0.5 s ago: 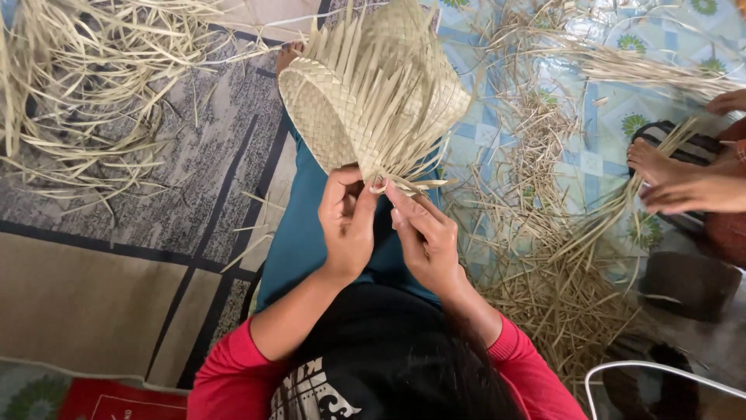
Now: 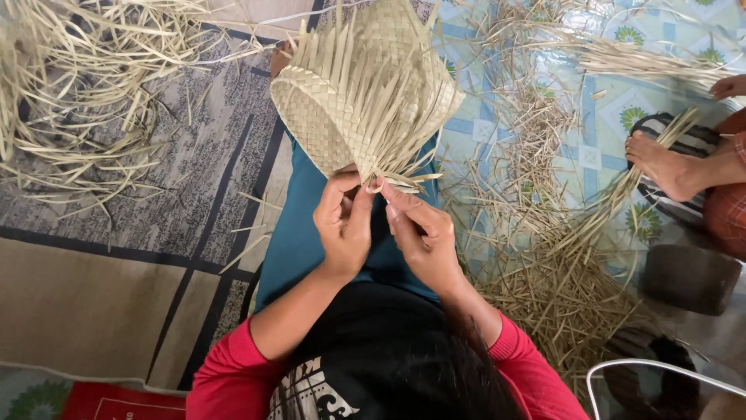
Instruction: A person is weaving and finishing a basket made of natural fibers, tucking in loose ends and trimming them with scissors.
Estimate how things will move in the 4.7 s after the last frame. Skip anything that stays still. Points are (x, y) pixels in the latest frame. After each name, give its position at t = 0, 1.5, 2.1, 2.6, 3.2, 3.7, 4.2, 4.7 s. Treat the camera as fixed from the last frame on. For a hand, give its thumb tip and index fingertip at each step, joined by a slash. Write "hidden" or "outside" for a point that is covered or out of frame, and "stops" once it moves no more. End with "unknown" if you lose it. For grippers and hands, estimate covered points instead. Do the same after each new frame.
woven straw basket: (365, 91) (376, 102) (368, 105) (360, 105) (364, 100) (373, 113) (347, 122) (340, 122)
small white-handled metal tool: hidden (379, 204) (408, 210) (415, 200) (409, 199) (436, 201) (411, 229) (405, 222)
left hand: (374, 181)/(376, 179) (369, 190)/(375, 167) (385, 197)/(384, 174) (382, 196)/(380, 177) (376, 189)/(376, 161) (403, 216)/(405, 176) (363, 209)/(372, 215) (364, 211)/(372, 221)
right hand: (395, 208)/(383, 183) (364, 190)/(375, 180) (381, 182)/(392, 188) (385, 175)/(398, 176) (376, 173)/(389, 169) (412, 179)/(419, 188) (396, 204)/(398, 205) (399, 202)/(395, 205)

